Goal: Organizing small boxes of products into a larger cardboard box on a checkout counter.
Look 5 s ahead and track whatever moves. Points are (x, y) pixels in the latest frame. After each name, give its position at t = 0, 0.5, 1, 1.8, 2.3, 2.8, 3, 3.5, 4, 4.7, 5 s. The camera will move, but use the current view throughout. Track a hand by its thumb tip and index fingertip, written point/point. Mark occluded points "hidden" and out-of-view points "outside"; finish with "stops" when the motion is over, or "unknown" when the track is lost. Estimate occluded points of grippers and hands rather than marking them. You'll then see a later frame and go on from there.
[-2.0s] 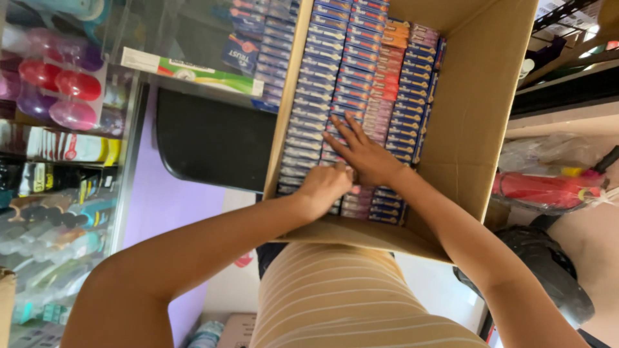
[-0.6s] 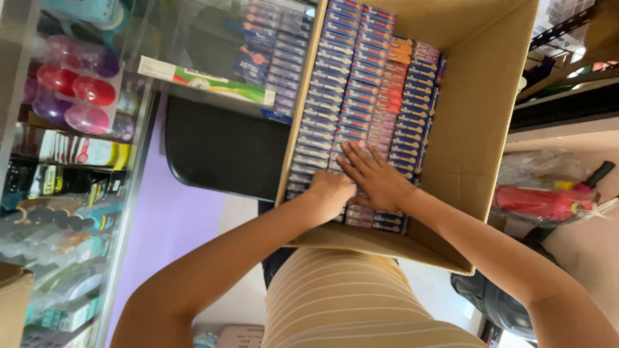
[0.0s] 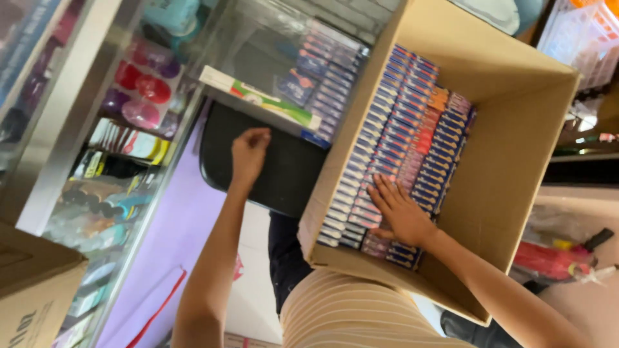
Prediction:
small blue and pink box: (296, 87) (296, 87) (308, 96) (319, 163) (375, 237) (372, 216) (370, 229) (368, 229) (357, 230) stops
left hand: (265, 135)/(267, 132) (298, 109)/(299, 80) (305, 108)/(294, 91) (301, 178)/(291, 155) (378, 238)/(372, 234) (357, 228)/(363, 229) (363, 222)/(362, 223) (364, 212)/(365, 212) (368, 134)/(365, 131) (267, 121)/(262, 106) (292, 89)/(295, 56)
right hand: (371, 231)/(371, 186) (371, 230)/(372, 186) (371, 231)/(373, 187) (372, 232)/(374, 188) (379, 219)/(367, 187) (382, 216)/(369, 188) (387, 247)/(372, 188) (371, 244)/(372, 188) (361, 234)/(364, 184) (357, 237)/(361, 187) (356, 237)/(358, 186)

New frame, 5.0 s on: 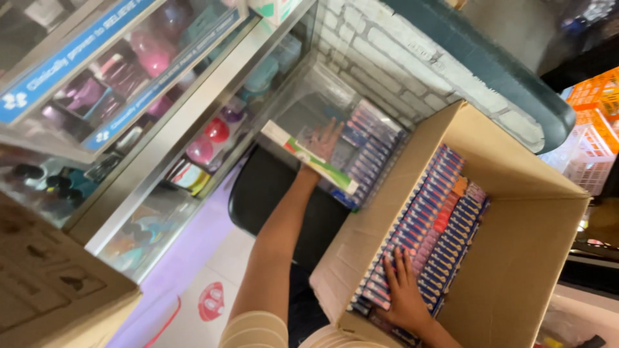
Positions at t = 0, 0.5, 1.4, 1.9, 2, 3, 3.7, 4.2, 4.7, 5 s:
small blue and pink box: (353, 137) (349, 138) (304, 206) (469, 310) (448, 331) (380, 307) (367, 306) stops
left hand: (330, 147)/(341, 121) (334, 151)/(349, 128) (290, 206)/(280, 194) (434, 317)/(456, 296) (424, 330)/(426, 312) (372, 296)/(368, 296) (442, 269)/(434, 263) (279, 180)/(278, 183) (335, 157)/(333, 126) (339, 151)/(350, 121)
right hand: (374, 306)/(385, 255) (371, 306)/(384, 257) (375, 305)/(387, 256) (378, 297)/(381, 262) (381, 291)/(381, 263) (402, 333)/(389, 258) (376, 314)/(379, 262) (369, 315)/(379, 259) (366, 316)/(376, 258) (362, 316)/(373, 259)

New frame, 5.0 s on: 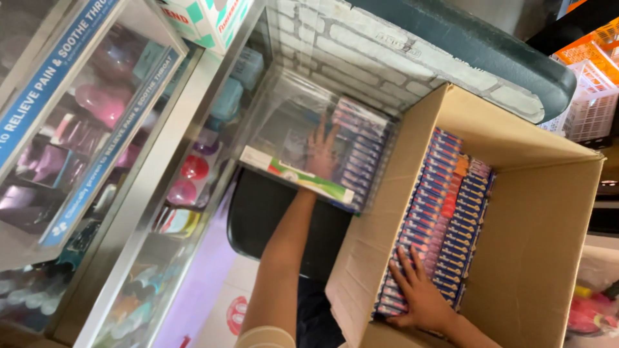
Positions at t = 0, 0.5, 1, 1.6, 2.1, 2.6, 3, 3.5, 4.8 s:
small blue and pink box: (344, 133) (339, 135) (337, 138) (285, 187) (336, 270) (435, 317) (415, 320) (403, 319) (388, 313)
left hand: (332, 155)/(336, 123) (344, 144)/(330, 121) (343, 149)/(330, 126) (297, 187)/(283, 174) (343, 287)/(316, 236) (451, 343)/(445, 307) (407, 333)/(420, 316) (418, 325)/(401, 319) (410, 259)/(413, 235)
right hand: (390, 320)/(389, 261) (390, 320)/(388, 261) (391, 320)/(389, 261) (393, 317)/(390, 259) (395, 312)/(394, 258) (391, 290)/(384, 263) (402, 301)/(392, 259) (418, 272)/(412, 247) (472, 184)/(429, 185)

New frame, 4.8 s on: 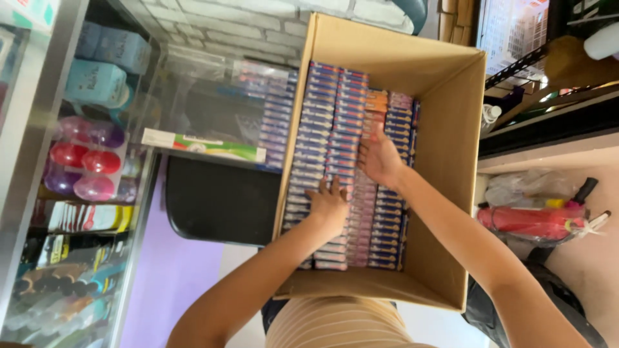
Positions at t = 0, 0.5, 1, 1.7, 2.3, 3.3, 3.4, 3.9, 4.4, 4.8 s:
small blue and pink box: hidden hidden hidden hidden (247, 89) (247, 89) (247, 89) (240, 106) (192, 179) (200, 208)
left hand: (341, 210)/(342, 187) (341, 214)/(340, 188) (341, 218)/(339, 192) (341, 224)/(351, 206) (342, 226)/(336, 213) (247, 121)/(234, 89) (250, 112)/(239, 83) (251, 114)/(244, 97) (200, 181)/(189, 188) (216, 210)/(187, 215)
right hand: (380, 122)/(350, 135) (389, 96)/(364, 112) (384, 72)/(358, 91) (358, 132)/(342, 134) (356, 180)/(345, 195) (266, 101)/(271, 114) (265, 100)/(270, 114) (265, 95)/(272, 112) (268, 99)/(277, 113) (268, 110)/(271, 107)

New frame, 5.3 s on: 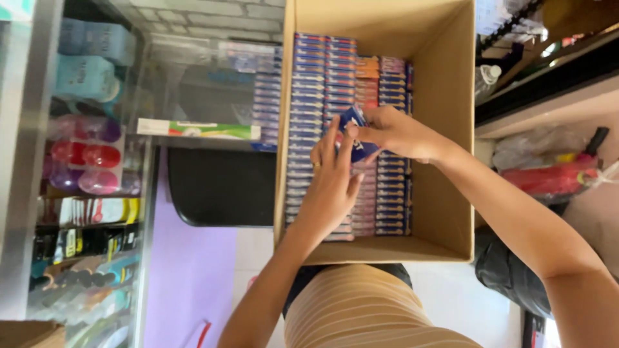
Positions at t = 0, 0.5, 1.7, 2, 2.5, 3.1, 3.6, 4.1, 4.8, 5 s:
small blue and pink box: (356, 133) (363, 194) (373, 235) stops
pair of small blue and pink boxes: (248, 58) (248, 58) (248, 58) (248, 58) (248, 58) (248, 58) (240, 68) (216, 96) (174, 169) (249, 138)
left hand: (360, 175)/(350, 127) (332, 202)/(333, 199) (303, 153)/(304, 140) (197, 153)/(198, 162) (227, 130)/(206, 111) (248, 82)/(225, 58) (255, 82)/(230, 58) (228, 109)/(207, 103) (196, 176)/(158, 182) (267, 152)/(228, 144)
right hand: (351, 127)/(350, 134) (367, 205)/(373, 194) (373, 197)/(379, 197) (324, 108)/(322, 105) (236, 91)/(233, 86) (229, 92)/(231, 83) (232, 92)/(231, 82) (236, 93)/(233, 87) (245, 87)/(242, 83) (294, 93)/(275, 105)

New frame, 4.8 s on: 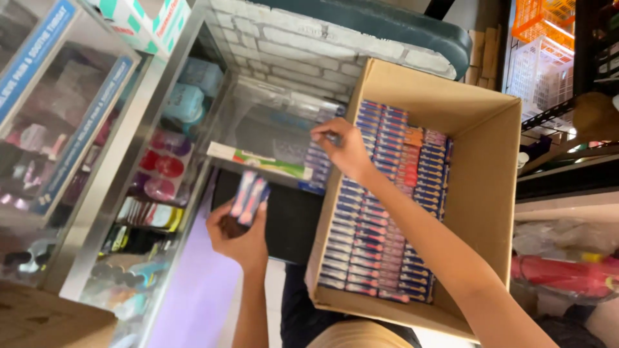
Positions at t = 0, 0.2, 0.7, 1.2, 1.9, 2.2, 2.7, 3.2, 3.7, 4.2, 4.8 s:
pair of small blue and pink boxes: (250, 197) (330, 187) (430, 202) (432, 211) (423, 234) (405, 266) (403, 275) stops
left hand: (261, 205)/(230, 204) (337, 199)/(308, 187) (429, 232)/(423, 167) (434, 234)/(433, 188) (398, 219)/(403, 217) (396, 225)/(402, 225) (403, 258)/(399, 250) (390, 274)/(392, 270) (389, 277)/(394, 269) (413, 228)/(413, 220) (258, 183)/(261, 183)
right hand: (317, 137)/(315, 133) (364, 152)/(341, 157) (422, 204)/(417, 178) (434, 198)/(419, 196) (424, 247)/(434, 233) (413, 283)/(407, 263) (413, 289)/(410, 273) (415, 288)/(420, 277) (419, 290)/(418, 269) (419, 232)/(416, 221) (408, 179)/(403, 171)

